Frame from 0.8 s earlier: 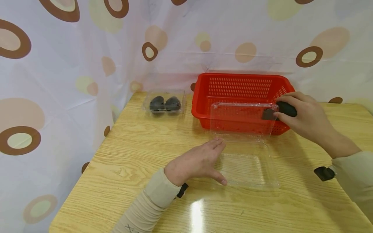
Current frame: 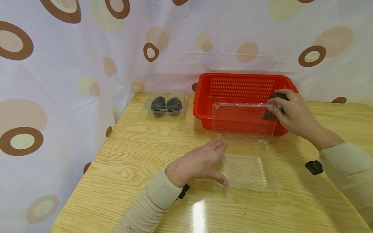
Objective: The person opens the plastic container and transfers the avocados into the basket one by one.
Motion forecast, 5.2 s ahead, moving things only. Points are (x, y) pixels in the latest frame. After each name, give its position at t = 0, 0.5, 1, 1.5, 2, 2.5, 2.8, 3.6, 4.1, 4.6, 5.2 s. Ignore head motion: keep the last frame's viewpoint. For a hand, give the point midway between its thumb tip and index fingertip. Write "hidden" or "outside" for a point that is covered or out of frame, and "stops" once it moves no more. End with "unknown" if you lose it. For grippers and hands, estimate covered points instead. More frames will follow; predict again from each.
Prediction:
dark green avocado: (279, 103) (270, 103) (266, 107) (264, 111) (259, 115) (256, 115) stops
right hand: (269, 109) (259, 109) (259, 111) (256, 112) (253, 114) (255, 113) (260, 108) (281, 104) (288, 115) (274, 136) (248, 158)

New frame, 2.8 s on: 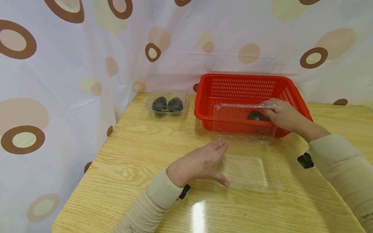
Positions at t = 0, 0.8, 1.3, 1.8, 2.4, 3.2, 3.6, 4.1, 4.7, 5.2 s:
clear plastic clamshell container: (247, 150) (247, 150) (247, 150) (247, 150) (247, 150) (247, 151) (258, 153) (270, 154) (284, 156) (297, 157)
right hand: (261, 109) (282, 104) (290, 115) (275, 136) (249, 159) (251, 159) (261, 161) (272, 163) (286, 163) (297, 159)

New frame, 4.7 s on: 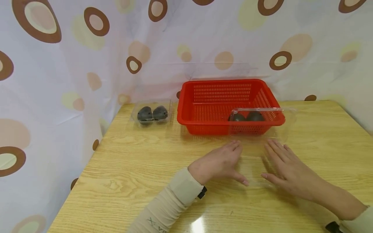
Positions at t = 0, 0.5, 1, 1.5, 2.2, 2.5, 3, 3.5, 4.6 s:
clear plastic clamshell container: (262, 151) (273, 151) (282, 150) (296, 150) (313, 150) (315, 146) (312, 140) (313, 139) (319, 144)
left hand: (247, 162) (258, 164) (267, 163) (277, 169) (294, 165) (299, 164) (296, 155) (275, 147) (210, 135)
right hand: (264, 158) (273, 153) (284, 152) (297, 152) (316, 153) (322, 153) (325, 147) (329, 135) (260, 134)

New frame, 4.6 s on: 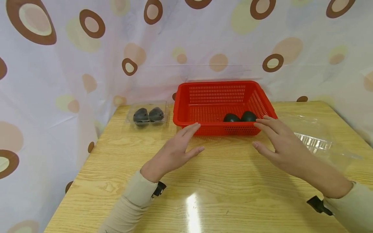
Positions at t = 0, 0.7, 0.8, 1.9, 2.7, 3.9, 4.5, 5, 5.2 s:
clear plastic clamshell container: (148, 115) (148, 115) (148, 115) (148, 115) (148, 116) (144, 124) (143, 128) (142, 133) (143, 135)
dark green avocado: (156, 115) (156, 115) (156, 115) (156, 115) (156, 115) (152, 124) (150, 129) (150, 133) (150, 136)
dark green avocado: (140, 116) (140, 116) (140, 116) (140, 116) (141, 117) (136, 125) (134, 131) (133, 135) (133, 138)
left hand: (206, 136) (172, 126) (169, 125) (140, 109) (145, 114) (143, 129) (140, 135) (140, 141) (140, 144)
right hand: (254, 134) (209, 141) (205, 143) (156, 134) (157, 128) (156, 132) (155, 137) (156, 142) (157, 145)

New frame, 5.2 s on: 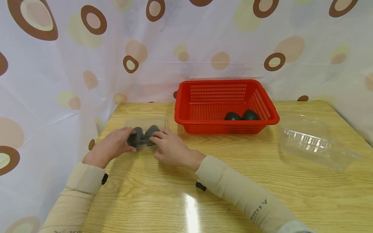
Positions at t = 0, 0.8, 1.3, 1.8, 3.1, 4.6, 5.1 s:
clear plastic clamshell container: (145, 133) (147, 143) (152, 148) (161, 151) (193, 154) (198, 154) (198, 153)
dark green avocado: (152, 135) (155, 143) (161, 149) (169, 152) (203, 156) (209, 155) (209, 156)
dark green avocado: (135, 137) (138, 146) (144, 150) (151, 153) (185, 154) (189, 156) (188, 158)
left hand: (142, 142) (143, 152) (150, 157) (157, 160) (189, 156) (191, 153) (190, 151)
right hand: (159, 143) (162, 152) (168, 158) (177, 161) (209, 165) (217, 149) (215, 145)

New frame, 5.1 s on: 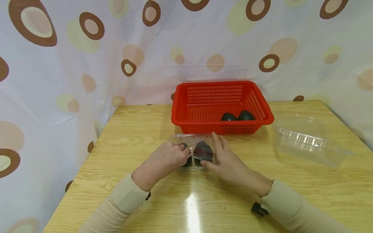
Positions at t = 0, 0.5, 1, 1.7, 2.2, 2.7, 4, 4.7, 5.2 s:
left hand: (187, 151) (188, 148) (188, 139) (187, 124) (185, 132) (190, 149) (192, 156) stops
right hand: (211, 145) (215, 145) (213, 146) (214, 152) (215, 155) (215, 156) (204, 154) (198, 158) (199, 162)

